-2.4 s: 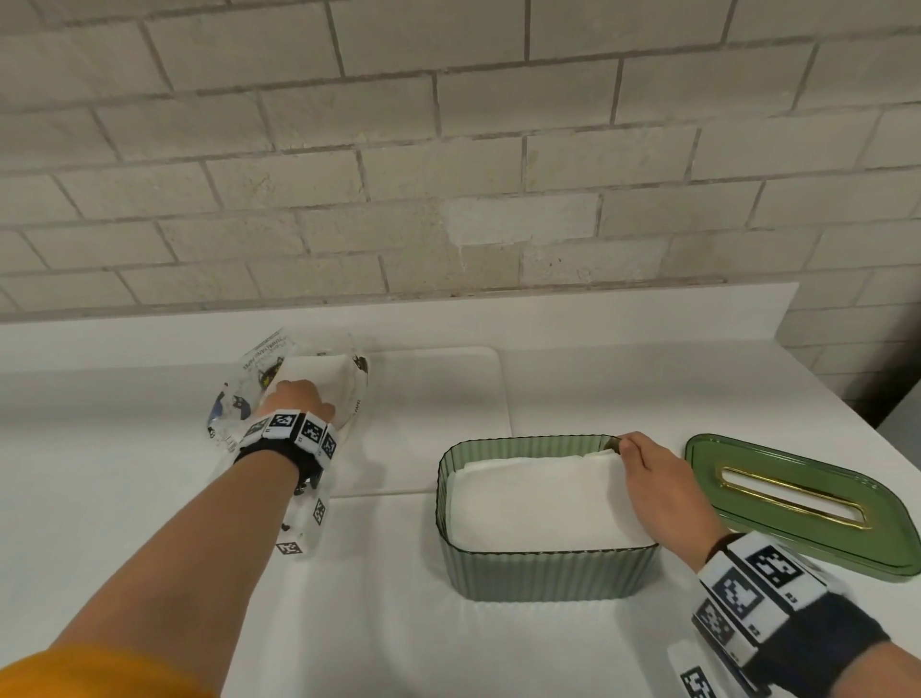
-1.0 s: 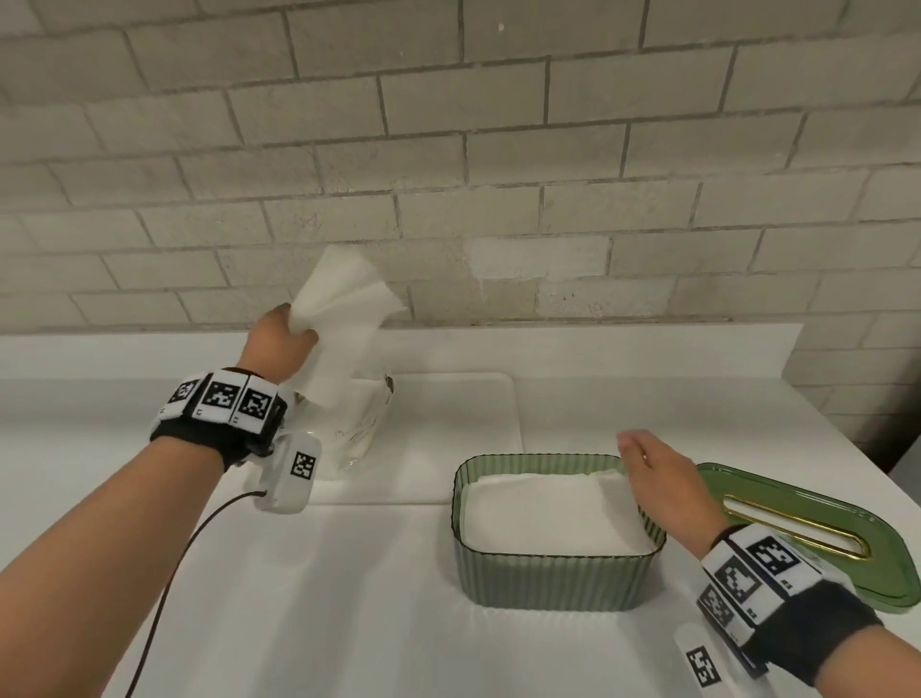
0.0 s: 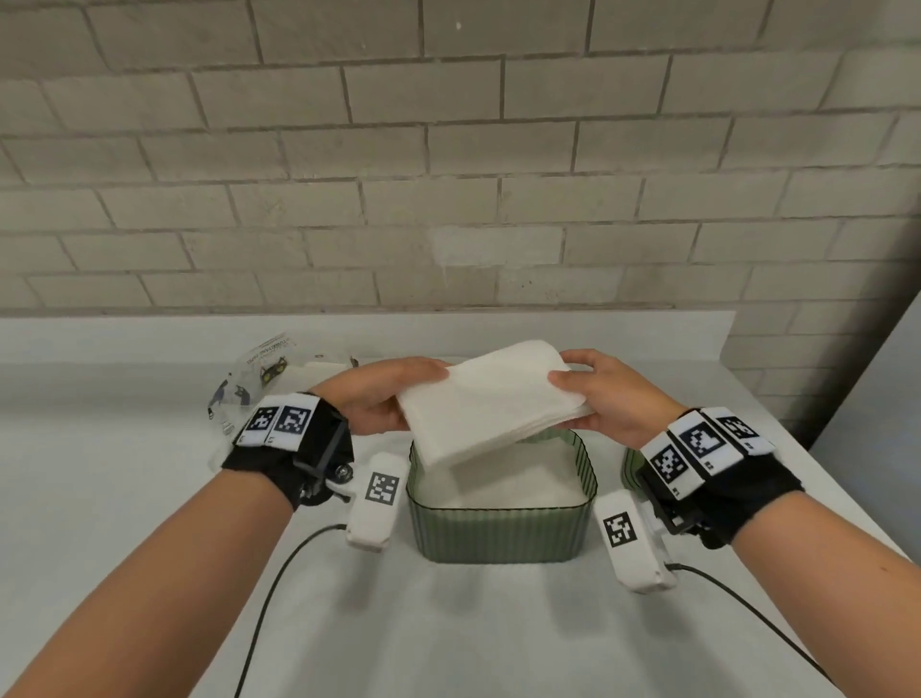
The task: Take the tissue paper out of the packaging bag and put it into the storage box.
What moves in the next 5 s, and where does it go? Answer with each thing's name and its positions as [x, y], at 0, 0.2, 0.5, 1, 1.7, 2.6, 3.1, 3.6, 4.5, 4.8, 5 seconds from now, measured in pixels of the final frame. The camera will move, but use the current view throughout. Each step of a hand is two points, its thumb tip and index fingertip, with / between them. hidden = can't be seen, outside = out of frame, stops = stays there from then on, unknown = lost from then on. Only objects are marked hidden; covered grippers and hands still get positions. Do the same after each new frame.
thick stack of white tissues: [489, 400] [490, 418] [500, 444] [504, 461] [499, 467] [513, 468] [508, 467] [502, 469] [505, 476] stops
left hand: [455, 377]/[464, 377] [443, 387]/[446, 392] [438, 406]/[429, 389] [452, 430]/[449, 402] [461, 494]/[473, 452] [483, 456]/[480, 460] [495, 469]/[494, 449] [482, 467]/[485, 433] [337, 404]/[301, 398] [314, 398]/[300, 403] [309, 392]/[298, 401]
right hand: [548, 375]/[549, 360] [546, 395]/[544, 388] [549, 431]/[566, 402] [559, 455]/[566, 419] [540, 493]/[542, 464] [549, 491]/[543, 473] [537, 495]/[523, 467] [539, 461]/[528, 446] [559, 444]/[555, 423] stops

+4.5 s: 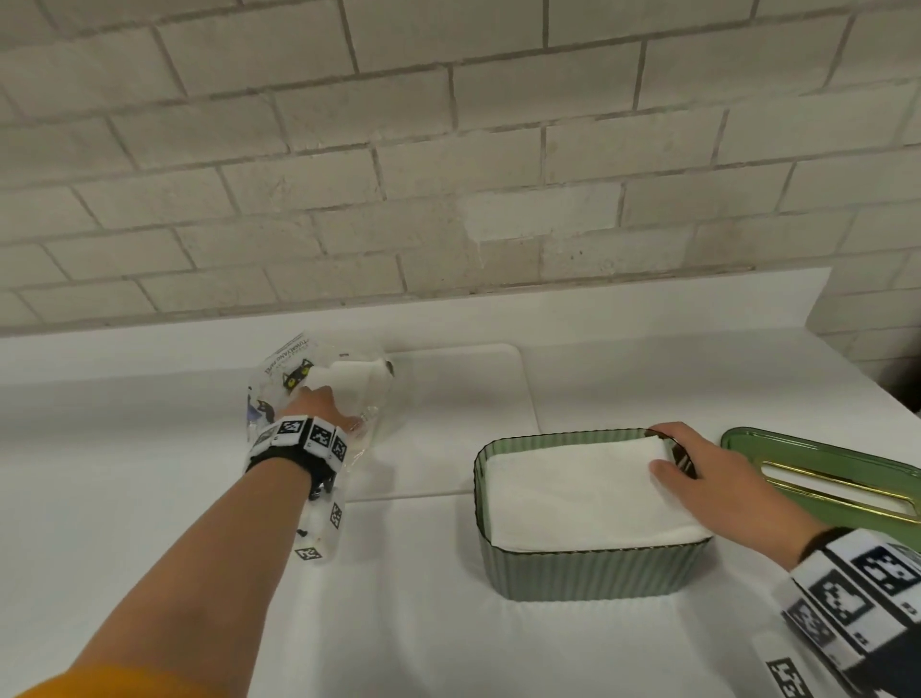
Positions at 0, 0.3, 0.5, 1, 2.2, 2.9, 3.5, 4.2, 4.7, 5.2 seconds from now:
thin stack of white tissues: [345, 383] [344, 383] [345, 383] [344, 383] [560, 350] [622, 421] [605, 483] [596, 446] [598, 484] [595, 493]
left hand: [371, 411]/[329, 405] [344, 406]/[329, 412] [339, 400]/[327, 409] [337, 415]/[332, 403] [492, 340]/[527, 323] [526, 435]/[553, 426] [509, 535]/[539, 500] [486, 448]/[530, 437] [504, 456]/[529, 446] [547, 503]/[550, 470]
right hand: [652, 457]/[640, 428] [653, 459]/[640, 431] [654, 458]/[640, 429] [653, 456]/[640, 429] [635, 337]/[660, 275] [668, 424]/[677, 409] [697, 455]/[655, 452] [656, 434]/[646, 398] [673, 461]/[655, 439] [640, 476]/[613, 437]

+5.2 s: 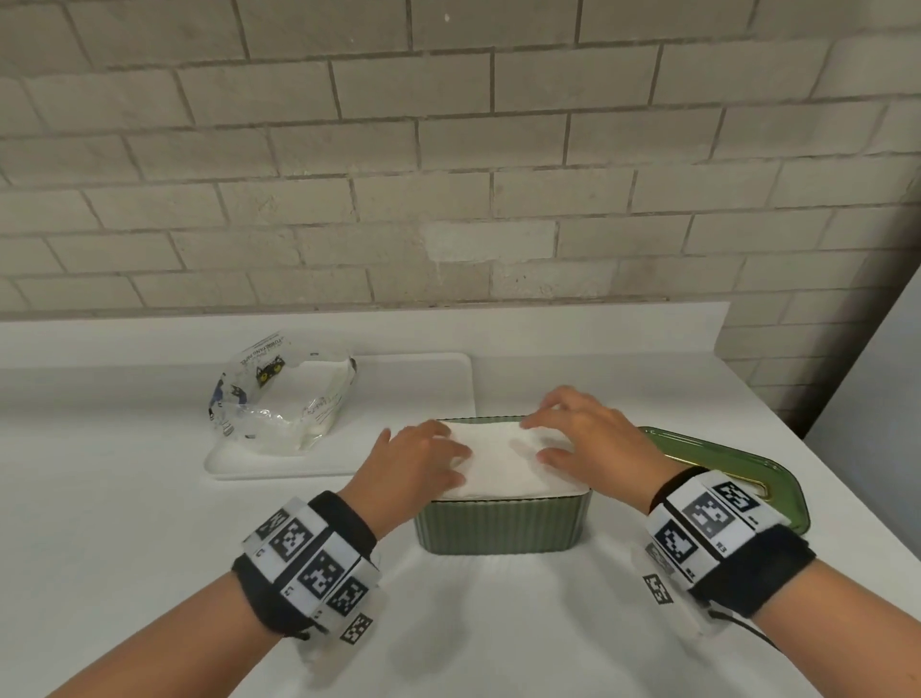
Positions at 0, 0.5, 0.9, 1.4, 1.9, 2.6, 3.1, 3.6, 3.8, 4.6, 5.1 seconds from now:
thin stack of white tissues: [502, 459] [500, 461] [512, 456] [521, 454] [514, 458] stops
left hand: [464, 466]/[472, 444] [478, 484]/[477, 454] [502, 487]/[513, 462] [507, 481]/[514, 466] [493, 461]/[501, 461] [484, 439]/[488, 453] [467, 441]/[475, 444] [468, 432]/[461, 435] [465, 431]/[466, 430] [443, 467]/[452, 464] [466, 438]/[461, 433]
right hand: [535, 445]/[520, 416] [532, 477]/[515, 447] [539, 471]/[526, 451] [552, 478]/[553, 478] [556, 462]/[555, 469] [546, 438]/[544, 448] [547, 442]/[536, 446] [534, 429]/[532, 424] [536, 426]/[529, 422] [564, 464]/[546, 456] [560, 441]/[547, 433]

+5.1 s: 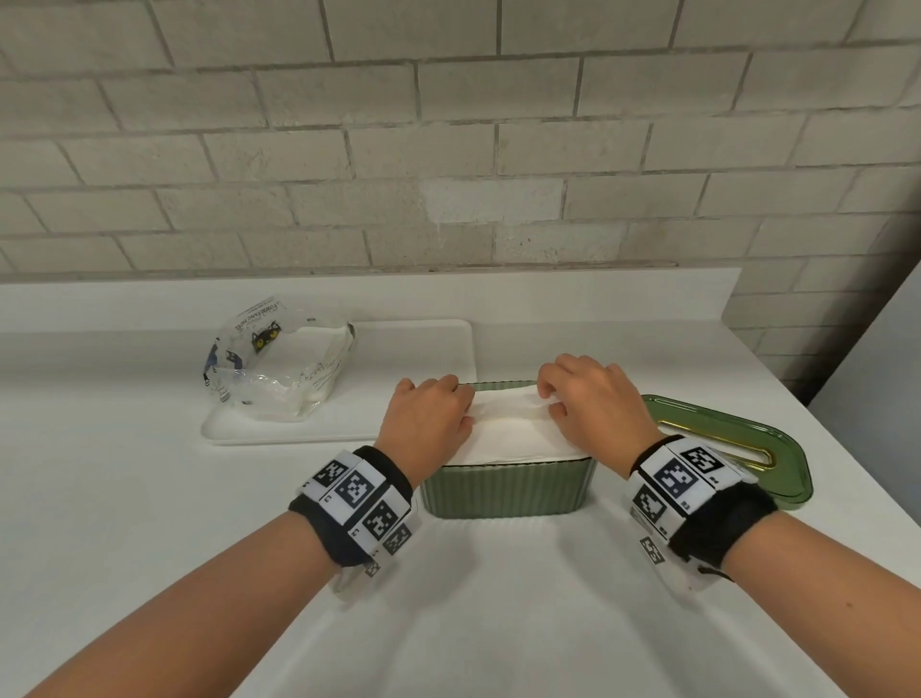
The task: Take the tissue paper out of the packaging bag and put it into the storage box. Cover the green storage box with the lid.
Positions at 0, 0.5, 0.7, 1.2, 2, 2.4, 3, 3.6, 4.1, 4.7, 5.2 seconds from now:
green lid with gold slot: [724, 446] [724, 446] [724, 446] [724, 446] [724, 446] [763, 465] [723, 467] [573, 422] [533, 418] [499, 424] [495, 424]
thin stack of white tissues: [509, 426] [514, 426] [514, 425] [520, 427] [548, 432] [564, 434] [568, 433] [455, 426] [502, 431] stops
left hand: [467, 405]/[462, 400] [466, 418]/[467, 417] [454, 435]/[457, 431] [477, 417]/[467, 426] [533, 426]/[533, 405] [535, 426]/[535, 408] [531, 428]/[531, 407] [512, 433]/[498, 448] [467, 438]/[481, 413] [392, 413]/[397, 384] [416, 430]/[418, 401]
right hand: [564, 408]/[551, 400] [571, 406]/[546, 388] [593, 442]/[567, 424] [589, 435]/[569, 427] [604, 394]/[590, 380] [664, 483]/[689, 398] [640, 479]/[664, 395] [540, 460]/[527, 332] [531, 467]/[507, 341] [503, 478]/[472, 352] [503, 480]/[472, 363]

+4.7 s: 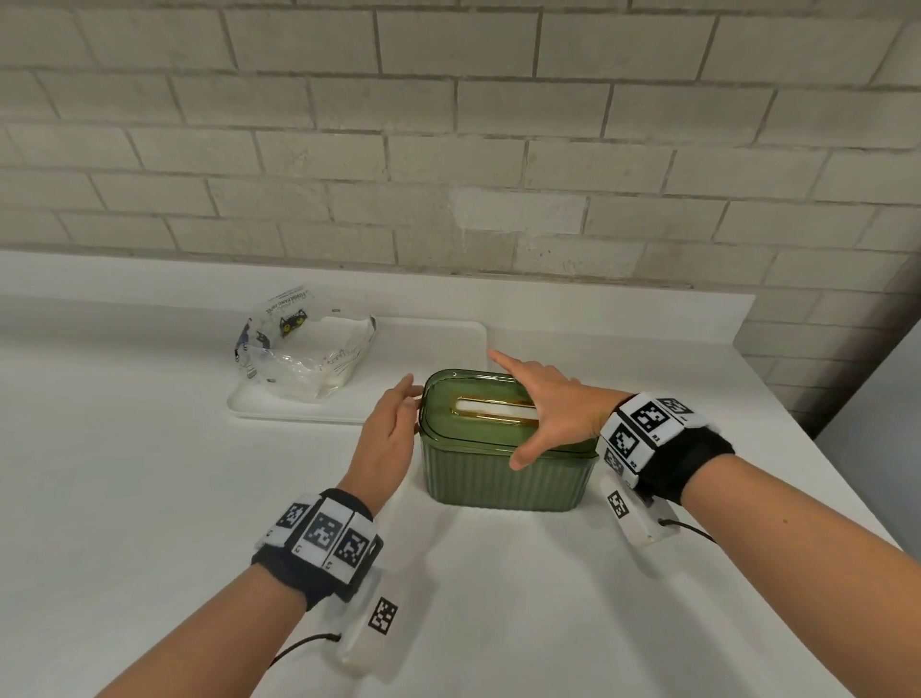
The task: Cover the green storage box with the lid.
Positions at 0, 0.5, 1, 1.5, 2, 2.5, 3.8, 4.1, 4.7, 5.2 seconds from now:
green ribbed storage box: [507, 469] [507, 469] [507, 469] [507, 469] [507, 469] [507, 469] [507, 469] [507, 469] [506, 467] [543, 428]
green lid with gold slot: [505, 412] [502, 415] [514, 420] [514, 420] [514, 420] [514, 420] [514, 420] [514, 420] [509, 419] [548, 378]
thin stack of white tissues: [497, 410] [497, 410] [497, 410] [525, 408] [514, 403] [513, 393] [508, 404] [507, 408] [504, 406] [555, 362]
left hand: [407, 398]/[413, 373] [427, 417]/[431, 391] [494, 402]/[499, 394] [515, 414]/[516, 410] [511, 417]/[502, 420] [518, 404]/[505, 395] [458, 397]/[459, 383] [462, 409]/[458, 380] [466, 449]/[446, 387] [493, 413]/[473, 351]
right hand: [505, 468]/[486, 349] [505, 470]/[485, 360] [546, 406]/[546, 396] [530, 410]/[531, 412] [527, 406]/[529, 416] [525, 395]/[527, 397] [574, 395]/[560, 392] [569, 408]/[565, 387] [565, 455]/[582, 391] [607, 435]/[620, 354]

